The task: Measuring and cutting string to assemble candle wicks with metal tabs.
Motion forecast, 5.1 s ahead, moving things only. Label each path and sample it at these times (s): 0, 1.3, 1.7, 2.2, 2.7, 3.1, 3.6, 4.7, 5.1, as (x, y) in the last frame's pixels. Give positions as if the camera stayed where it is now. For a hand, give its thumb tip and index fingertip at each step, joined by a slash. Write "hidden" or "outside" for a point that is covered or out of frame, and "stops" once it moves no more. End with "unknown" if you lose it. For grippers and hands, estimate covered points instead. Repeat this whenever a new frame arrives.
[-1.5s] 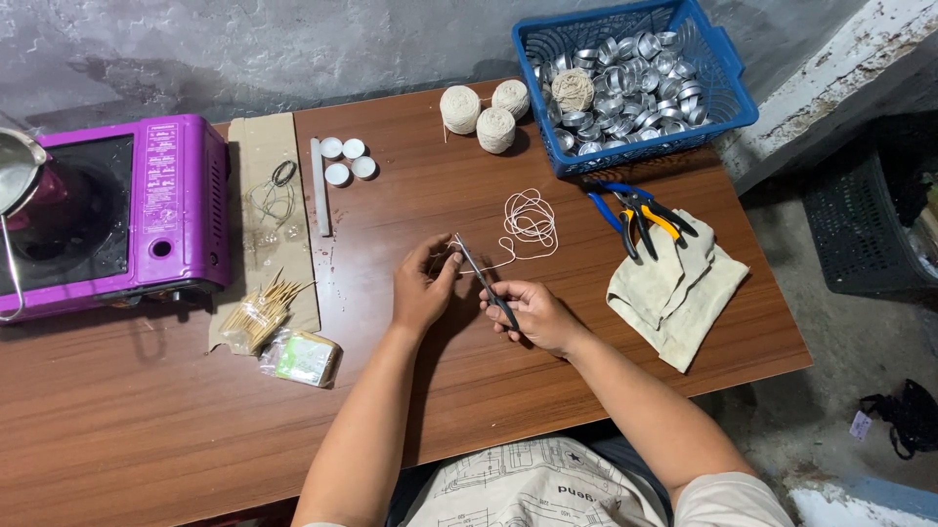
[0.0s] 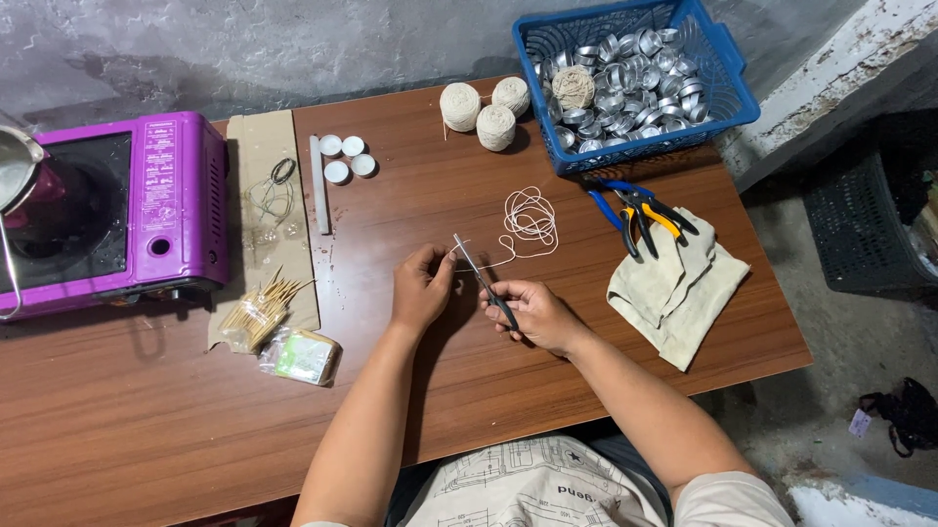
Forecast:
right hand: (484, 313)/(480, 299) (497, 316)/(494, 297) (496, 323)/(495, 301) (493, 314)/(493, 292) (492, 321)/(494, 303) stops

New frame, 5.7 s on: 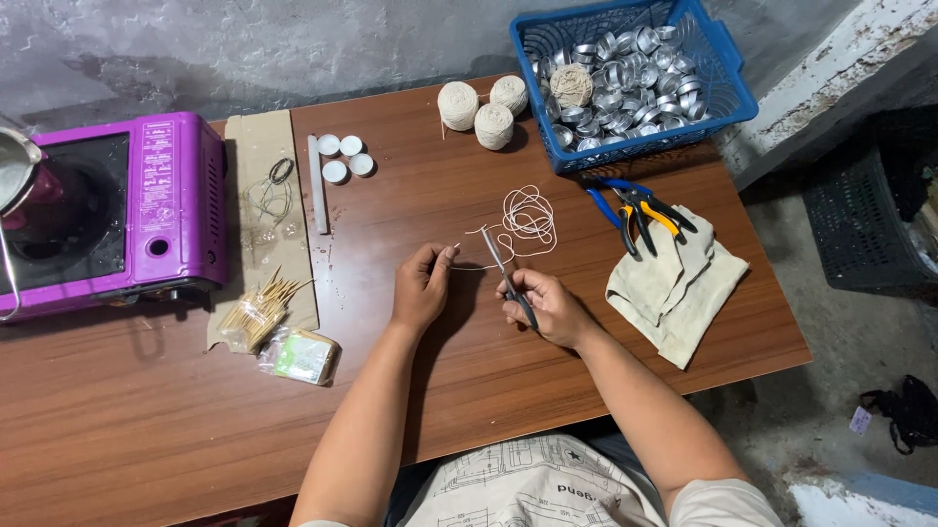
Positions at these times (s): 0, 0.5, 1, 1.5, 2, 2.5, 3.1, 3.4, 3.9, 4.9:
black-handled scissors: (509, 281) (527, 267) (560, 249) (523, 286) (510, 297) (506, 296) (502, 294) (501, 293) (502, 294) (522, 266)
left hand: (449, 248)/(457, 254) (495, 285)/(493, 294) (488, 282)/(487, 288) (468, 260)/(474, 263) (464, 260)/(470, 262) (462, 262)/(468, 266) (461, 262)/(466, 267) (456, 262)/(462, 266) (458, 259)/(463, 264) (451, 257)/(457, 262)
right hand: (497, 307)/(498, 291) (502, 291)/(511, 270) (529, 266)/(542, 258) (522, 299)/(511, 297) (508, 315)/(502, 310) (498, 322)/(498, 311) (495, 324)/(495, 309) (493, 324)/(495, 307) (494, 322)/(496, 307) (505, 293)/(511, 279)

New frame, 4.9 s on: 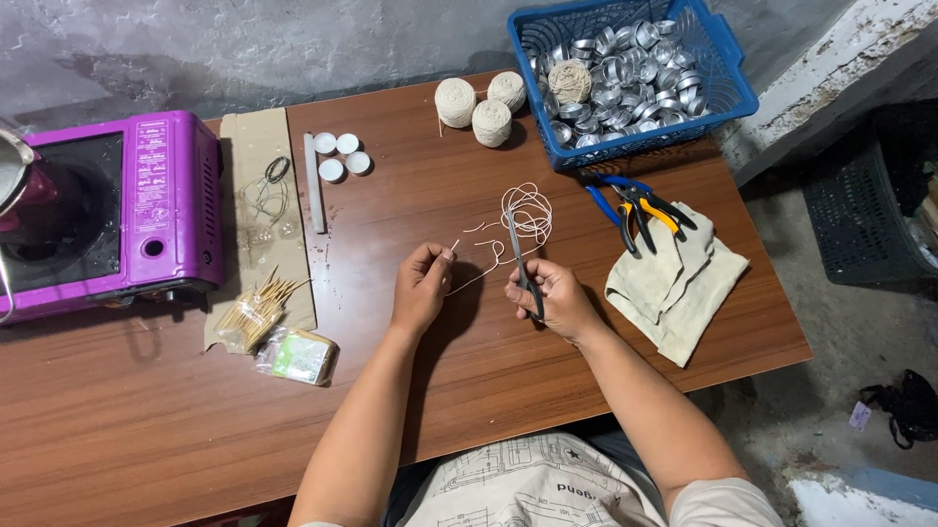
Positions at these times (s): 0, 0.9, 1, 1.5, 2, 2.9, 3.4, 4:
black-handled scissors: (520, 263) (518, 277) (517, 287) (529, 269) (551, 253) (502, 298) stops
left hand: (449, 255)/(455, 260) (459, 256)/(459, 252) (459, 255)/(462, 252) (499, 298)/(496, 301) (492, 287)/(491, 293) (466, 259)/(468, 266) stops
right hand: (504, 292)/(510, 277) (503, 309)/(515, 272) (500, 318)/(508, 288) (506, 292)/(516, 271) (522, 274)/(535, 258) (494, 328)/(492, 318) stops

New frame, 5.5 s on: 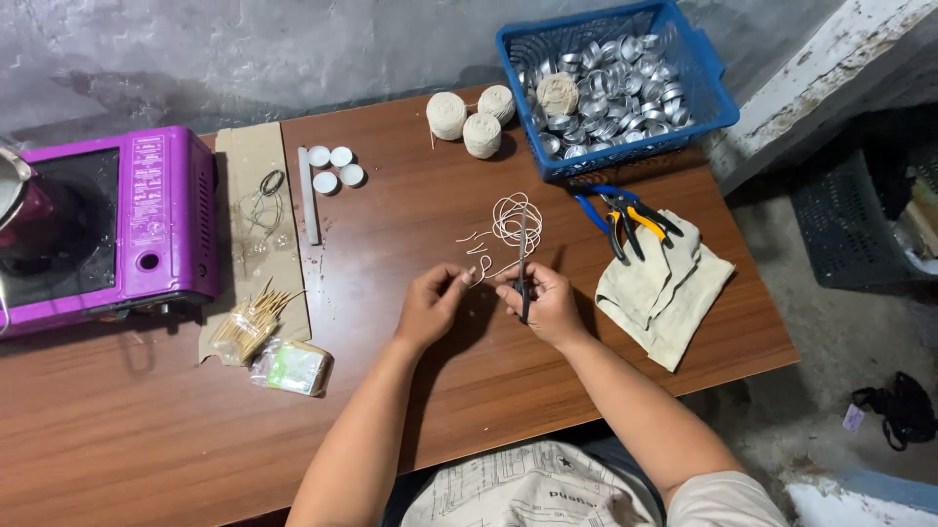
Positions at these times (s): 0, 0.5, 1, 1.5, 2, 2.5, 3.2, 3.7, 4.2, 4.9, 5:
black-handled scissors: (523, 268) (529, 273) (537, 273) (507, 308) (502, 308) (504, 308) (502, 304) (502, 307) stops
left hand: (470, 276)/(474, 280) (494, 296)/(493, 296) (481, 283)/(484, 285) (461, 266)/(467, 268) (464, 268)/(468, 270) (464, 268)/(468, 269) (462, 265)/(464, 265) (464, 269)/(467, 268) (465, 266)/(471, 264) (458, 268)/(462, 271) (456, 269)/(462, 273)
right hand: (497, 290)/(502, 277) (501, 289)/(508, 277) (509, 294)/(518, 279) (498, 338)/(498, 331) (498, 344)/(497, 329) (496, 343)/(495, 326) (494, 339)/(493, 322) (495, 341)/(495, 325) stops

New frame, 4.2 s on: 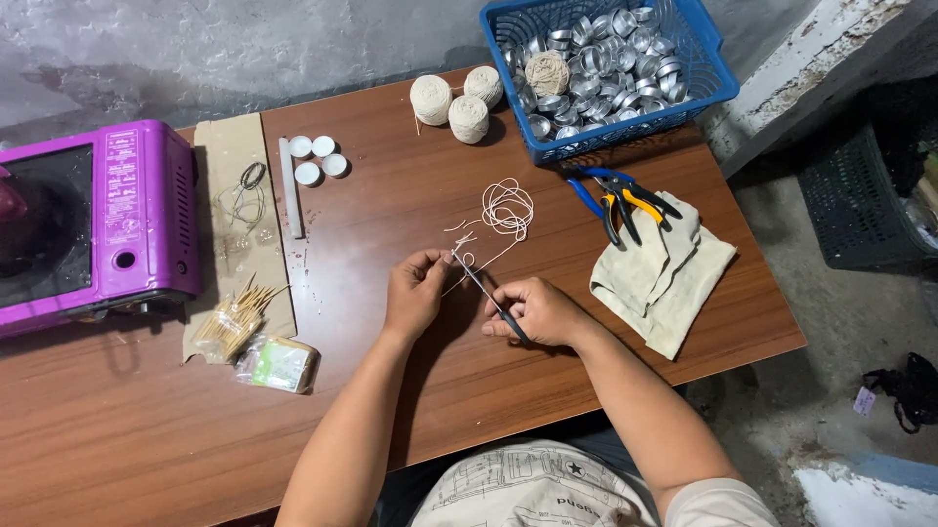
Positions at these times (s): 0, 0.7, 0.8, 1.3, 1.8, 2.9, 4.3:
black-handled scissors: (491, 299) (490, 303) (488, 302) (491, 303) (497, 299) (656, 269) (651, 270)
long white string: (506, 215) (506, 217) (506, 217) (506, 215) (506, 215) (505, 221) (523, 310)
left hand: (451, 255)/(458, 254) (446, 258)/(450, 261) (444, 259)/(450, 263) (442, 265)/(448, 267) (436, 259)/(440, 262) (453, 261)/(457, 269) (108, 438)/(65, 444)
right hand: (486, 336)/(486, 317) (487, 339)/(487, 319) (484, 339)/(484, 320) (488, 336)/(486, 319) (491, 330)/(487, 312) (642, 293)/(661, 290) (596, 300)/(586, 313)

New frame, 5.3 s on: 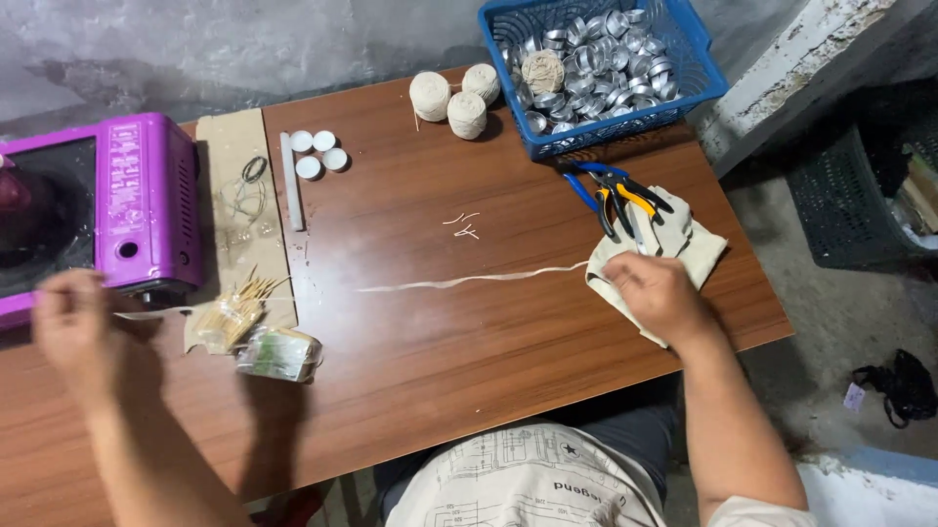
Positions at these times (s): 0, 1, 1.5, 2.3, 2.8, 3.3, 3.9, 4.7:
long white string: (418, 285) (366, 343) (374, 338) (355, 356) stops
small dark wire coil: (254, 170) (254, 170) (254, 170) (241, 123) (230, 113) (215, 98) (468, 325) (466, 325)
left hand: (106, 270)/(110, 277) (350, 363)/(353, 357) (366, 351)/(367, 339) (254, 145)/(252, 130) (244, 145)/(243, 143) (198, 101)/(208, 79) (467, 338)/(452, 296) (461, 319)/(458, 307)
right hand: (603, 274)/(599, 277) (519, 316)/(527, 336) (507, 320)/(517, 336) (508, 323)/(520, 332) (505, 323)/(519, 333) (506, 320)/(519, 331) (472, 350)/(465, 303) (479, 323)/(472, 312)

